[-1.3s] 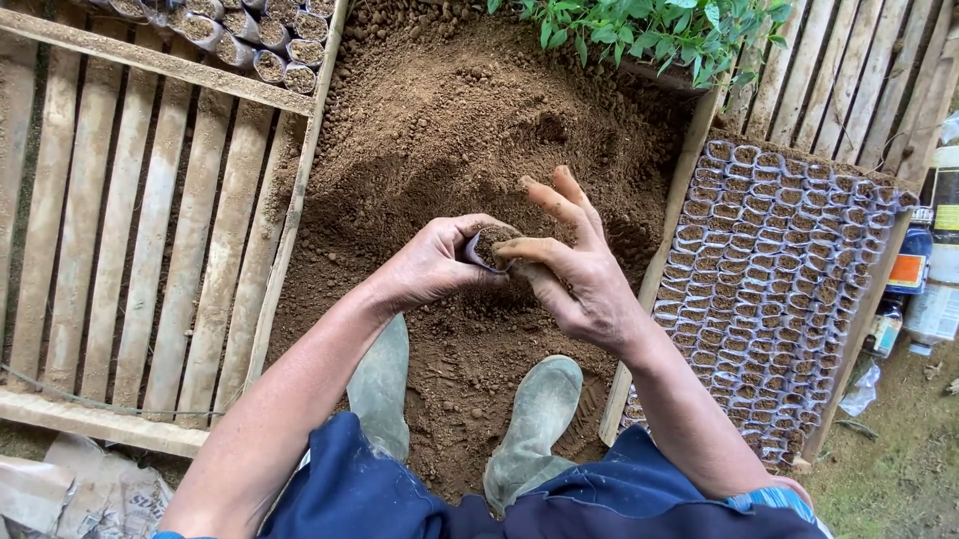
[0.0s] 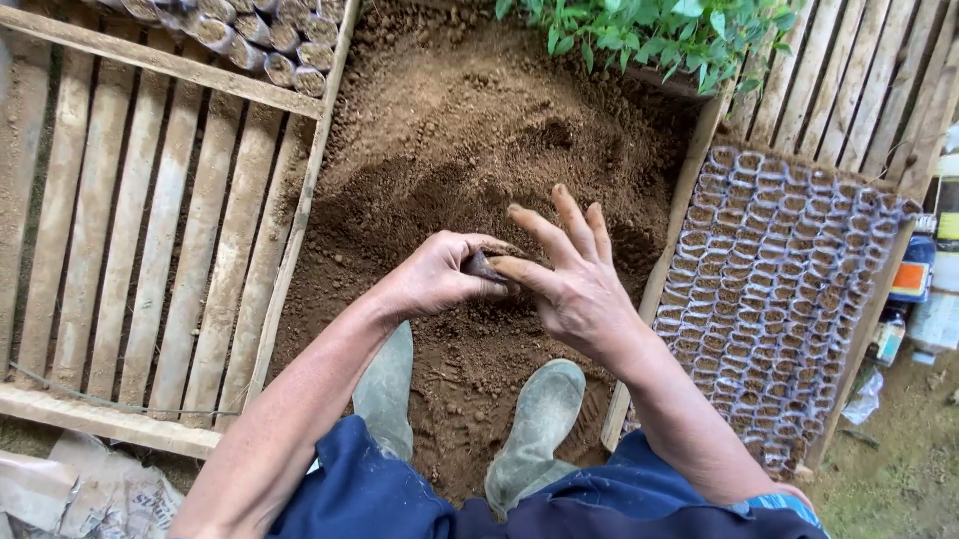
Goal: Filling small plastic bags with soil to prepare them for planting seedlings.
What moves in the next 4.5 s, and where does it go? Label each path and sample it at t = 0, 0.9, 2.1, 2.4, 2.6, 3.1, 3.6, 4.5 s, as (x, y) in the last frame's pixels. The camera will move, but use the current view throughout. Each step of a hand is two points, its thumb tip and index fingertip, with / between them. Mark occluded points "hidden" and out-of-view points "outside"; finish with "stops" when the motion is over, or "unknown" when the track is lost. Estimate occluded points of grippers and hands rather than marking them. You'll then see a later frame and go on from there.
small soil-filled plastic bag: (485, 265) (497, 276) (512, 268) (516, 274) (510, 276) (493, 268) stops
left hand: (508, 293)/(520, 258) (481, 233)/(529, 256) (512, 296)/(529, 237) (513, 303)/(533, 243) (515, 302)/(535, 244) (507, 296)/(524, 249) (503, 291)/(516, 242) (505, 283)/(521, 239)
right hand: (546, 282)/(491, 259) (531, 293)/(518, 294) (524, 303)/(517, 271) (544, 290)/(549, 275) (542, 296)/(529, 279) (562, 274)/(513, 259) (534, 197)/(528, 168) (547, 285)/(485, 258)

